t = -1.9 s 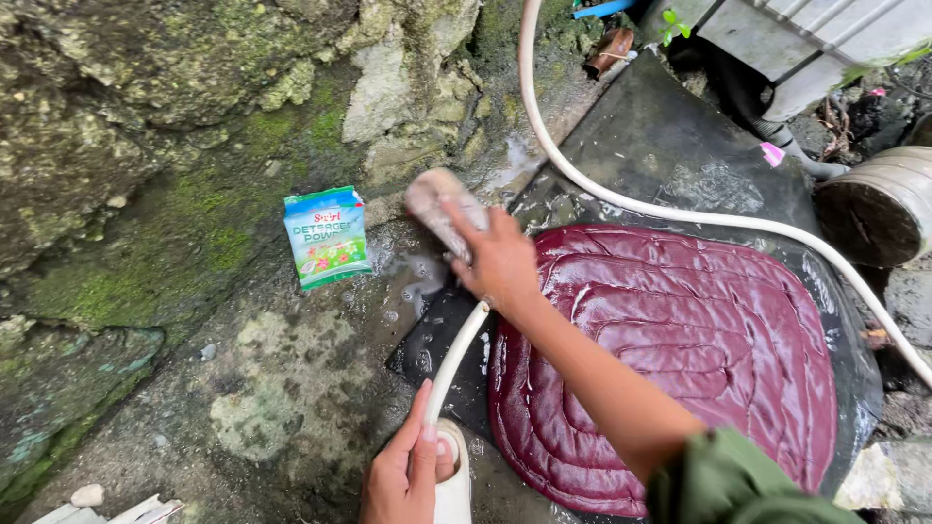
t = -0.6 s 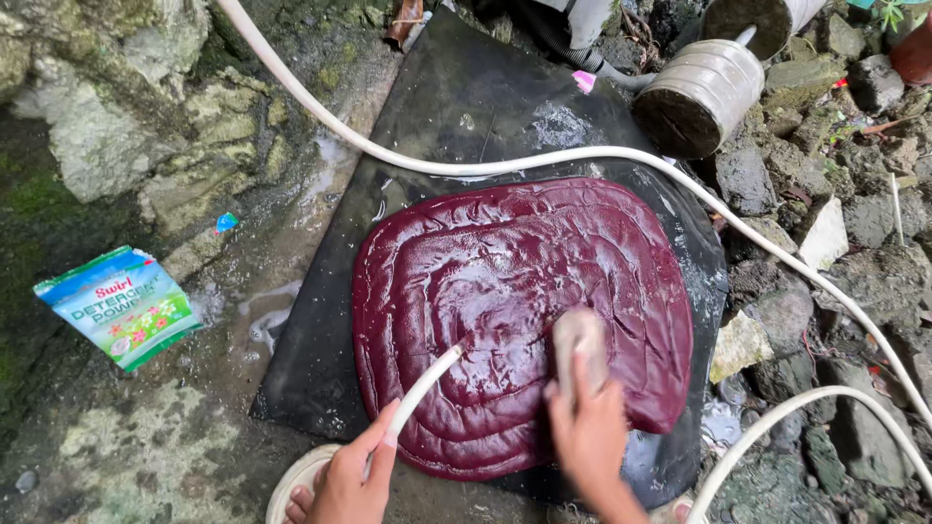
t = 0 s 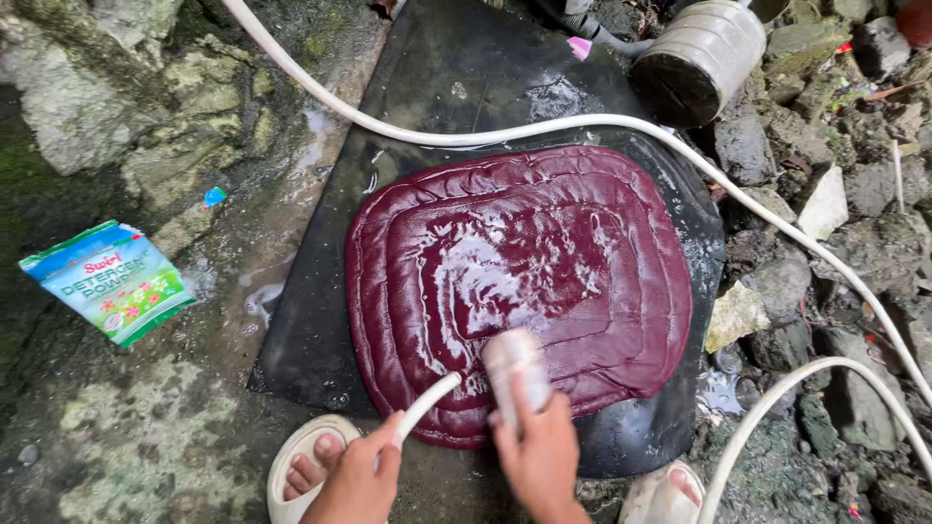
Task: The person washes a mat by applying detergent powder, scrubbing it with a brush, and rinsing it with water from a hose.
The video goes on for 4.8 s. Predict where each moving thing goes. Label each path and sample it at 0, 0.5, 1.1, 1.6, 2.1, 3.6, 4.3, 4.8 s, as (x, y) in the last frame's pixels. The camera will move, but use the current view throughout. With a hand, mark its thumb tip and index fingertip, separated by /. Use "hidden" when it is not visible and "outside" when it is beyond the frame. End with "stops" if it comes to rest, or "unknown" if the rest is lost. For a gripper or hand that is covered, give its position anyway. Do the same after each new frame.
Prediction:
wooden scrub brush with red bristles: (515, 374) (494, 360) (425, 425) (452, 245) (475, 285) (638, 212) (620, 308) (617, 300)
white water hose: (422, 405) (355, 391) (334, 378) (354, 381) (375, 372) (385, 353) (466, 379) (555, 350)
left hand: (391, 447)/(396, 415) (336, 452)/(328, 411) (322, 455)/(310, 409) (341, 460)/(328, 407) (356, 443)/(350, 396) (365, 425)/(360, 374) (441, 414)/(445, 379) (524, 382)/(531, 344)
right hand: (509, 411)/(530, 367) (480, 405)/(493, 356) (458, 438)/(412, 425) (467, 300)/(440, 263) (499, 310)/(474, 281) (601, 228)/(641, 199) (591, 335)/(640, 289) (590, 330)/(625, 292)

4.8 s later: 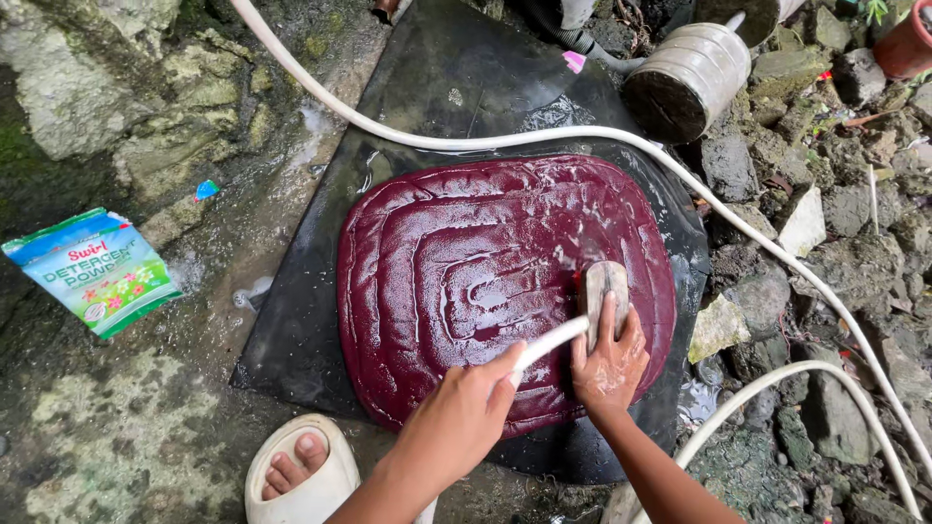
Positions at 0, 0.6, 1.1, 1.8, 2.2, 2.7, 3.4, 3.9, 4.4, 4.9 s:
wooden scrub brush with red bristles: (604, 301) (610, 310) (597, 303) (593, 318) (602, 314) (610, 315) (613, 317) (611, 315) (612, 314) (498, 298)
white water hose: (542, 346) (397, 320) (397, 320) (397, 320) (391, 325) (376, 318) (326, 322) (342, 459) (357, 448) (357, 459)
left hand: (511, 378)/(518, 341) (357, 399)/(354, 354) (524, 255)/(517, 203) (486, 400)/(511, 355) (364, 389)/(358, 347) (357, 377)/(354, 320) (313, 360)/(308, 314) (331, 501)/(333, 445) (342, 500)/(348, 439) (331, 523)/(349, 454)
right hand: (577, 331)/(612, 294) (575, 340)/(618, 301) (567, 340)/(608, 304) (566, 350)/(608, 316) (569, 347)/(614, 321) (575, 347)/(634, 316) (579, 345)/(636, 317) (577, 342)/(634, 312) (578, 344)/(633, 312) (498, 319)/(540, 282)

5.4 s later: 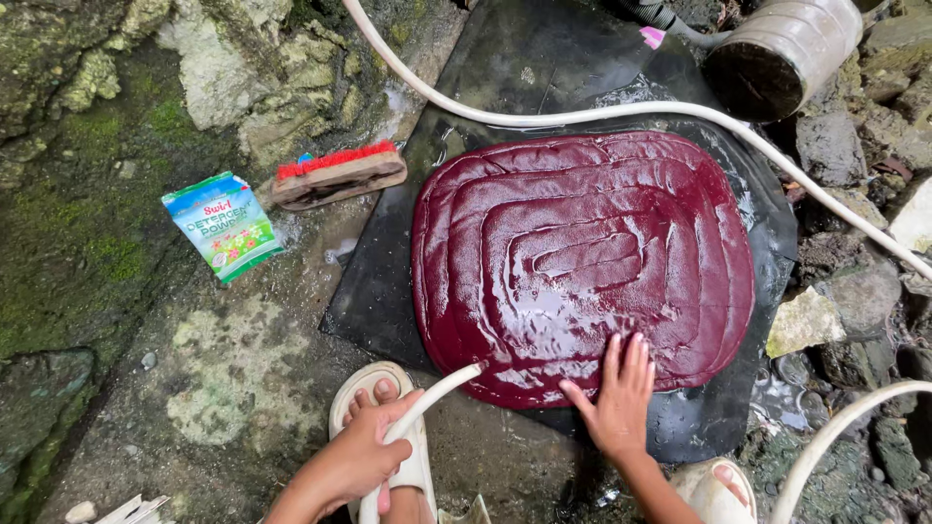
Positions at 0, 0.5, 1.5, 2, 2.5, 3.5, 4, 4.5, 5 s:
white water hose: (435, 393) (450, 386) (440, 370) (422, 297) (415, 278) (545, 295) (511, 245) (479, 221) (467, 231)
left hand: (411, 441)/(432, 380) (421, 440)/(438, 387) (417, 420)/(429, 365) (411, 368)/(404, 308) (416, 335)/(405, 287) (515, 330)/(518, 299) (484, 287)/(489, 256) (463, 270)/(460, 230) (519, 268)/(534, 242)
right hand: (548, 379)/(605, 324) (565, 398)/(594, 339) (512, 387)/(562, 306) (440, 255)/(455, 203) (444, 219)/(459, 173) (659, 255)/(688, 241) (533, 232)/(535, 191) (583, 223)/(618, 197) (698, 294)/(731, 294)

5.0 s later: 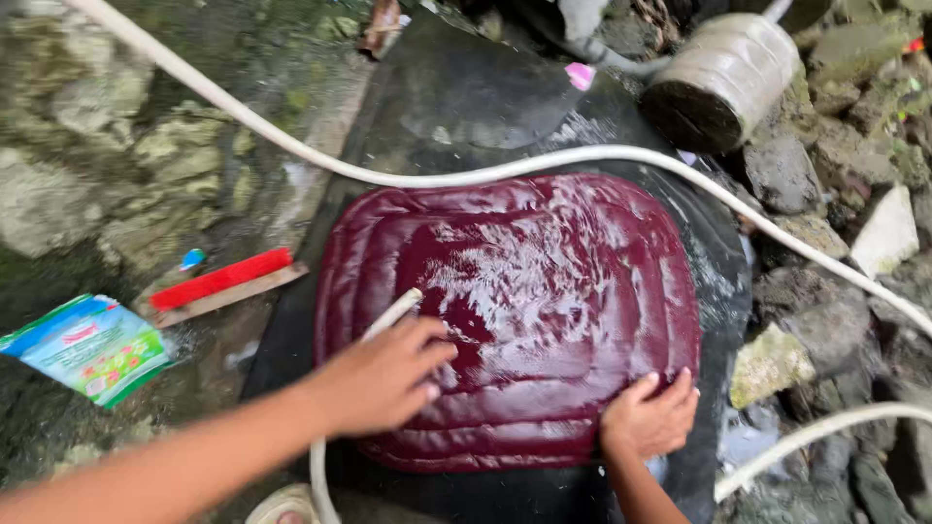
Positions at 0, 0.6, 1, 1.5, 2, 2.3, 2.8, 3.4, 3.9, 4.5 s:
white water hose: (386, 320) (386, 320) (386, 320) (386, 320) (386, 320) (386, 320) (375, 353) (509, 501) outside (457, 515)
left hand: (428, 393)/(446, 355) (583, 372)/(585, 315) (555, 377)/(525, 321) (538, 377)/(522, 330) (531, 381)/(520, 334) (524, 382)/(510, 336) (355, 403)/(337, 369) (463, 501)/(474, 460) outside/(510, 503) outside/(428, 486)
right hand: (649, 372)/(685, 369) (644, 381)/(683, 375) (647, 388)/(681, 386) (649, 434)/(682, 416) (631, 446)/(694, 427) (559, 441)/(645, 422) (580, 431)/(681, 400) (593, 498)/(633, 450) (584, 498)/(608, 460) (516, 521)/(524, 463)

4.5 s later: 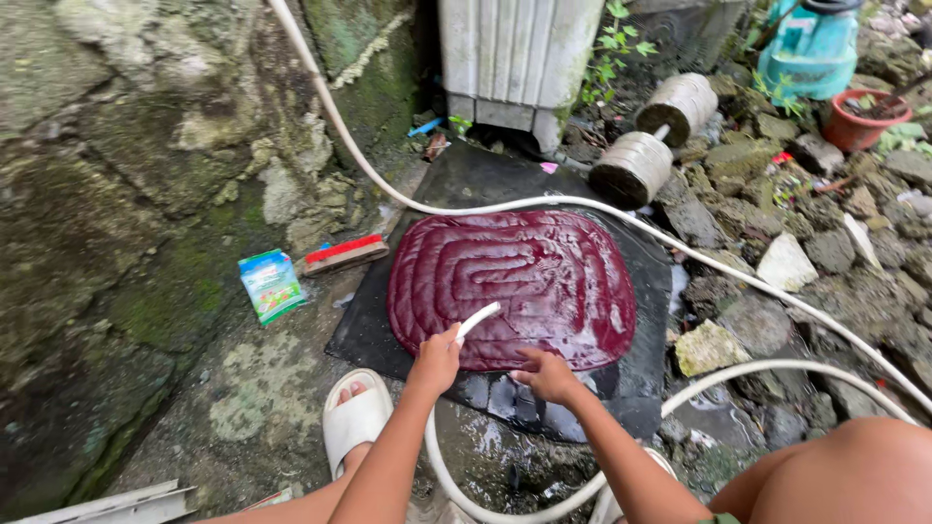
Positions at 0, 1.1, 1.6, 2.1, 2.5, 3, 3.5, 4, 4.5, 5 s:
white water hose: (473, 320) (453, 266) (468, 198) (498, 222) (546, 242) (519, 206) (515, 219) (583, 192) (512, 231) (540, 220)
Swirl detergent powder packet: (271, 285) (271, 285) (271, 285) (271, 285) (278, 280) (219, 258) (222, 109) (274, 53) (341, 212) (342, 215)
left hand: (457, 341)/(457, 323) (329, 214)/(318, 228) (223, 242)/(216, 250) (276, 315)/(247, 313) (283, 303)/(269, 303) (258, 292)/(252, 281) (216, 147)/(237, 148) (256, 96)/(273, 101) (308, 223)/(323, 213) (312, 213)/(308, 203)
right hand: (515, 374)/(520, 349) (470, 288)/(459, 267) (500, 210)/(485, 187) (552, 233)/(540, 208) (595, 242)/(581, 213) (563, 238)/(551, 206) (547, 240)/(532, 203) (618, 231)/(613, 193) (546, 256)/(528, 222) (581, 252)/(567, 219)

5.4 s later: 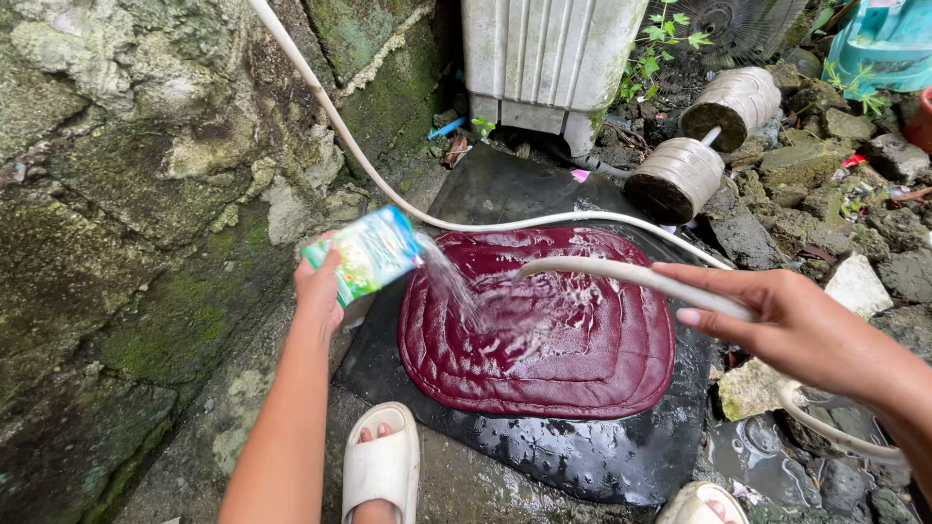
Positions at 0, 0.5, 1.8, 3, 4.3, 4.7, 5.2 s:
white water hose: (619, 271) (713, 248) (715, 177) (410, 321) stops
Swirl detergent powder packet: (364, 255) (450, 232) (393, 275) (429, 269) (324, 248) (376, 257) (399, 213)
left hand: (335, 248)/(332, 233) (416, 216)/(416, 201) (368, 262)/(374, 251) (401, 276)/(414, 269) (320, 269)/(325, 263) (346, 269)/(357, 259) (382, 214)/(394, 210)
right hand: (678, 322)/(663, 278) (787, 311)/(779, 265) (759, 246)/(772, 197) (491, 150)/(513, 155) outside (560, 211)/(564, 173) (661, 321)/(665, 296)

